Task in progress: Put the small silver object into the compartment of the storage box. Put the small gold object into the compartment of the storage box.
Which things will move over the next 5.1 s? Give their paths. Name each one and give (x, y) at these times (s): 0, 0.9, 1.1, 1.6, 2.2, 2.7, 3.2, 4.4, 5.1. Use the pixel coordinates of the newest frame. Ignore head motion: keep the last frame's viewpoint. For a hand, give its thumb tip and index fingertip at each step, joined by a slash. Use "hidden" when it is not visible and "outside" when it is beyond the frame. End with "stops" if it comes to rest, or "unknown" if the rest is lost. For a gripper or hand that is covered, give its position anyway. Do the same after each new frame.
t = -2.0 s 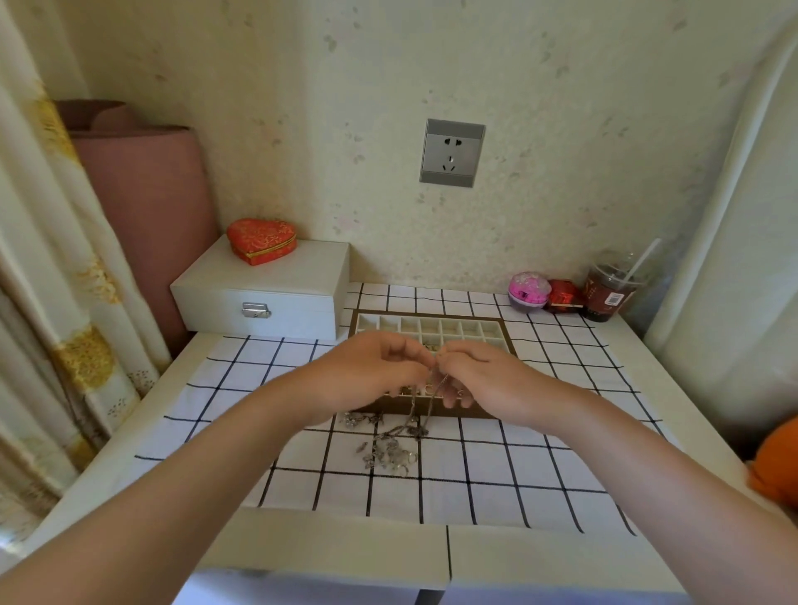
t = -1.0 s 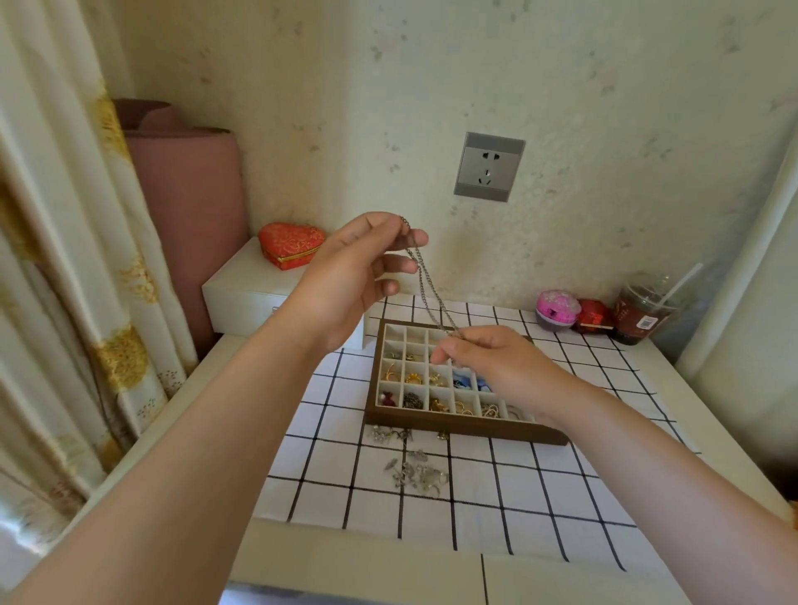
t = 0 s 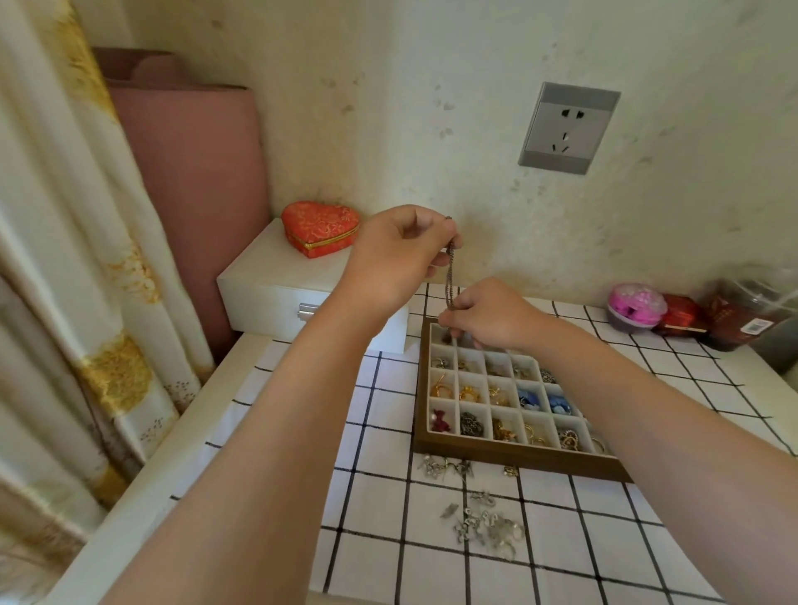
silver chain: (449, 282) (447, 330) (444, 339) stops
small gold earring: (510, 472) (510, 472) (510, 472) (510, 472) (510, 472) (510, 472) hidden (481, 357) (461, 357)
left hand: (448, 224)/(452, 235) (436, 283)/(439, 269) (442, 310)/(441, 289) (438, 356)/(439, 333) (462, 375)/(452, 351) (463, 380)/(459, 338) (485, 468)/(500, 436) (467, 350)/(469, 365) (471, 387)/(461, 349)
right hand: (438, 316)/(450, 334) (440, 314)/(436, 315) (465, 313)/(443, 310) (460, 338)/(434, 334) (458, 344)/(433, 338) (488, 346)/(458, 337) (525, 475)/(498, 466) (499, 357)/(494, 364) (480, 352)/(467, 363)

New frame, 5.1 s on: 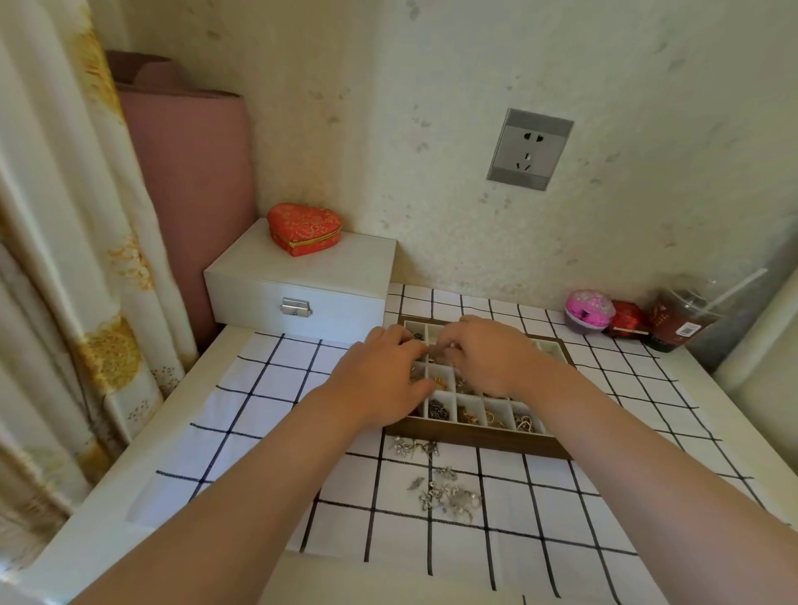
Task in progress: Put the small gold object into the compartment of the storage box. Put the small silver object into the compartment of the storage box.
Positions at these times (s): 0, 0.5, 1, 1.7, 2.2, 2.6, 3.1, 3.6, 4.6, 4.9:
small dark silver earring: (429, 448) (429, 448) (429, 448) (423, 445) (447, 364) (449, 351) (457, 353) (436, 333) hidden hidden
small silver earring: (445, 474) (445, 474) (445, 474) (445, 474) (445, 474) (445, 474) (445, 474) (445, 474) (418, 476) (409, 477)
left hand: (439, 375)/(431, 342) (457, 374)/(445, 344) (436, 385)/(436, 350) (414, 453)/(428, 445) (454, 376)/(449, 361) (448, 357)/(446, 345) (423, 354)/(430, 341) (425, 358)/(418, 330) (411, 437)/(433, 442) (405, 480)/(412, 475)
right hand: (448, 345)/(437, 355) (453, 357)/(438, 366) (458, 360)/(442, 366) (437, 439)/(432, 442) (451, 371)/(447, 375) (455, 362)/(446, 349) (459, 354)/(456, 355) (438, 331)/(432, 336) (436, 441)/(428, 445) (412, 485)/(405, 479)

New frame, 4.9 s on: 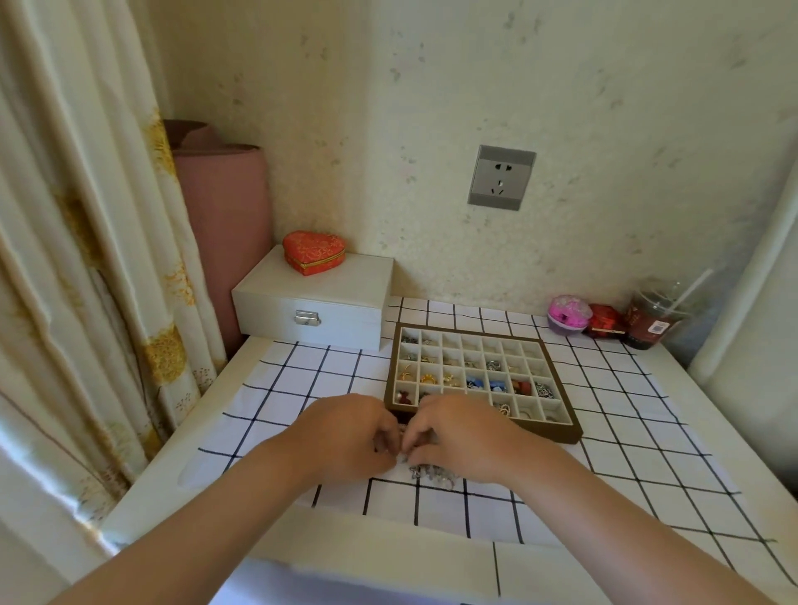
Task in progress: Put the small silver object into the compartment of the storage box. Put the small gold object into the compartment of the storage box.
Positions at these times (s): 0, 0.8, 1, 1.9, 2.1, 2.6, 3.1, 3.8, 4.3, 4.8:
small silver earring: (403, 454) (412, 370) (418, 367) (444, 331) (436, 334) hidden hidden hidden hidden hidden
pale silver cluster earring: (445, 470) (445, 470) (445, 470) (445, 470) (445, 470) (445, 470) (445, 470) (445, 470) (437, 462) (449, 400)
left hand: (397, 453)/(403, 450) (409, 375)/(413, 369) (416, 364)/(415, 354) (421, 365)/(416, 337) (420, 365)/(414, 341) (418, 363)/(415, 340) (425, 406)/(430, 406) (435, 459)/(441, 456) (431, 437)/(443, 435) (452, 404)/(449, 395)
right hand: (403, 457)/(397, 453) (414, 380)/(411, 362) (420, 373)/(412, 361) (443, 327)/(437, 336) (433, 335)/(429, 343) (438, 341)/(428, 345) (440, 405)/(431, 411) (462, 469)/(455, 466) (448, 459)/(446, 460) (451, 398)/(447, 403)

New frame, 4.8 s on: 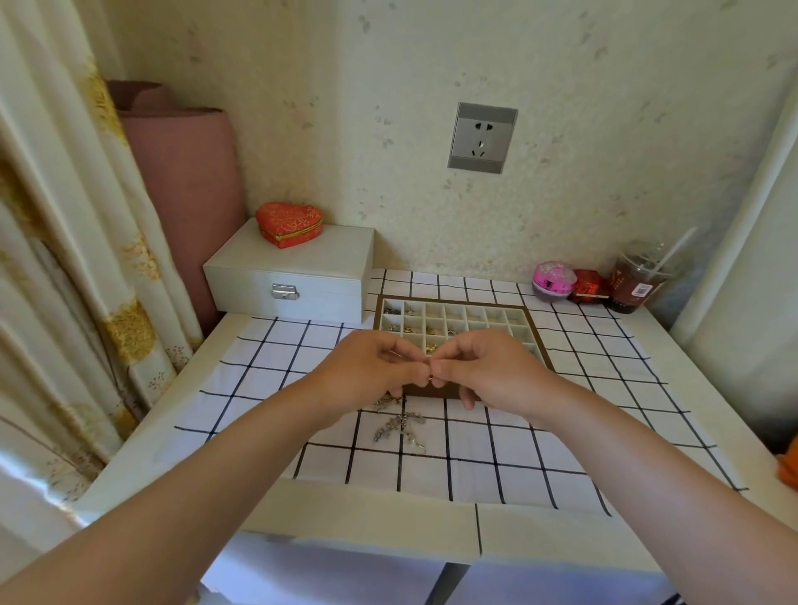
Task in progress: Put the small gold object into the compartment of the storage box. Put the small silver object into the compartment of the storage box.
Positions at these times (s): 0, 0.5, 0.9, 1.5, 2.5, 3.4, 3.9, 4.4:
pale silver cluster earring: (429, 367) (420, 337) (442, 303) hidden hidden hidden hidden hidden
pale gold hook earring: (415, 443) (415, 443) (415, 443) (415, 443) (415, 443) (417, 437) (411, 366) (421, 325)
left hand: (431, 371)/(428, 362) (425, 315)/(428, 335) (418, 315)/(424, 307) (430, 332)/(421, 302) (410, 365)/(408, 361) (381, 432)/(392, 425) (425, 382)/(421, 371) (425, 311)/(422, 317)
right hand: (430, 365)/(427, 370) (421, 338)/(418, 332) (443, 301)/(439, 305) (443, 307)/(427, 312) (427, 377)/(409, 377) (414, 436)/(412, 432) (412, 366)/(411, 366) (417, 330)/(416, 306)

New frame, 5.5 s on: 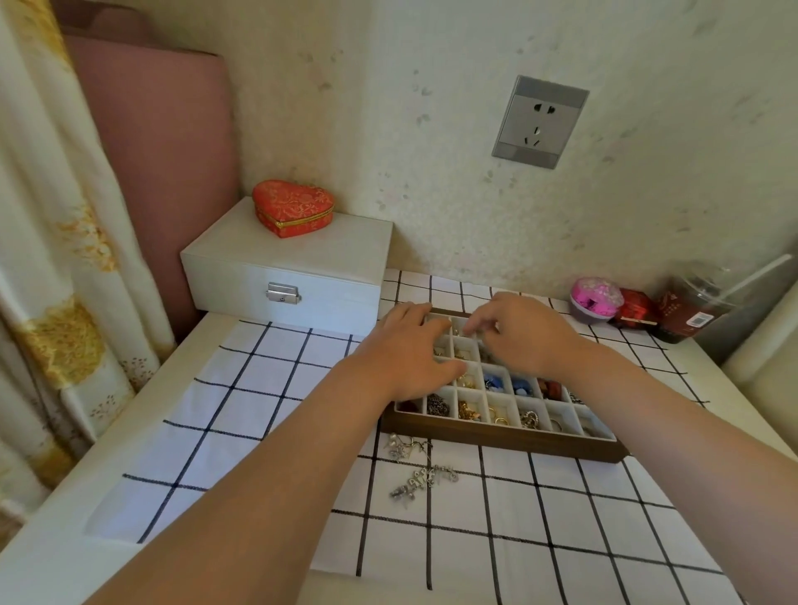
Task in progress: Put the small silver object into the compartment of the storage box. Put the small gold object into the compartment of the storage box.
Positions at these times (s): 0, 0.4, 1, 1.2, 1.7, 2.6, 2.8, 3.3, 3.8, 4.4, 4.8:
small silver earring: (397, 447) (397, 447) (397, 447) (397, 447) (395, 447) (392, 447) (406, 403) (458, 328) (485, 278) (478, 330) hidden
left hand: (466, 358)/(453, 309) (467, 359)/(455, 309) (458, 358)/(457, 316) (430, 373)/(438, 365) (416, 507)/(398, 485) (376, 458)/(382, 445) (409, 412)/(420, 404) (455, 335)/(465, 319) (488, 275)/(487, 275) (468, 347)/(469, 318) (455, 339)/(466, 322)
right hand: (484, 325)/(458, 329) (476, 327)/(455, 335) (477, 333)/(452, 325) (453, 396)/(426, 392) (407, 446)/(393, 446) (400, 451)/(388, 443) (407, 414)/(405, 411) (466, 330)/(459, 321) (498, 278)/(488, 274) (486, 320)/(479, 332) (487, 327)/(486, 340)

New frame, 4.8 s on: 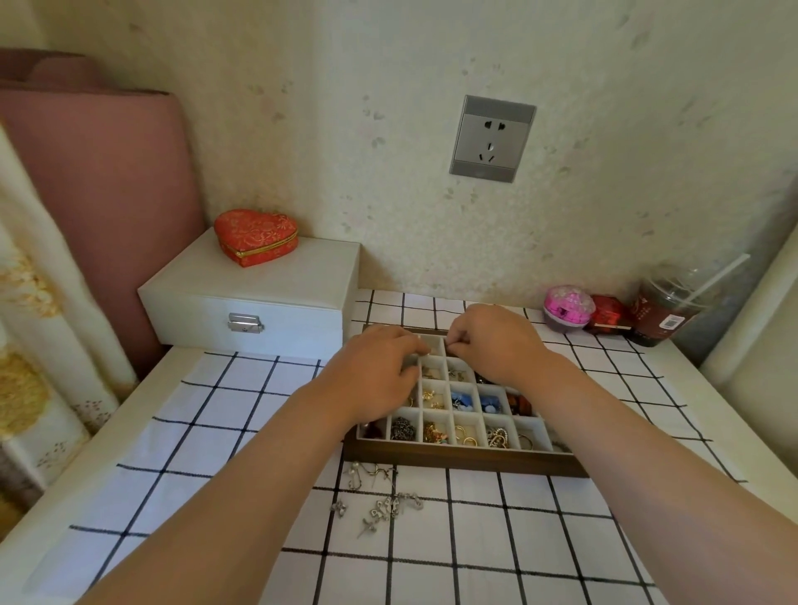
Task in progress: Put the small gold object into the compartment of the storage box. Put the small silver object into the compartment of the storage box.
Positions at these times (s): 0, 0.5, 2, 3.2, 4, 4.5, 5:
small silver stud: (338, 508) (338, 508) (362, 425) (456, 348) hidden hidden hidden
left hand: (420, 359)/(432, 340) (400, 372)/(407, 364) (365, 422)/(355, 417) (429, 368)/(432, 333) (367, 384)/(379, 379) (346, 488)/(370, 464) (349, 491)/(356, 480)
right hand: (456, 343)/(456, 356) (451, 349)/(439, 348) (362, 426)/(353, 415) (458, 344)/(456, 356) (406, 397)/(387, 397) (372, 465)/(362, 469) (365, 472)/(356, 475)

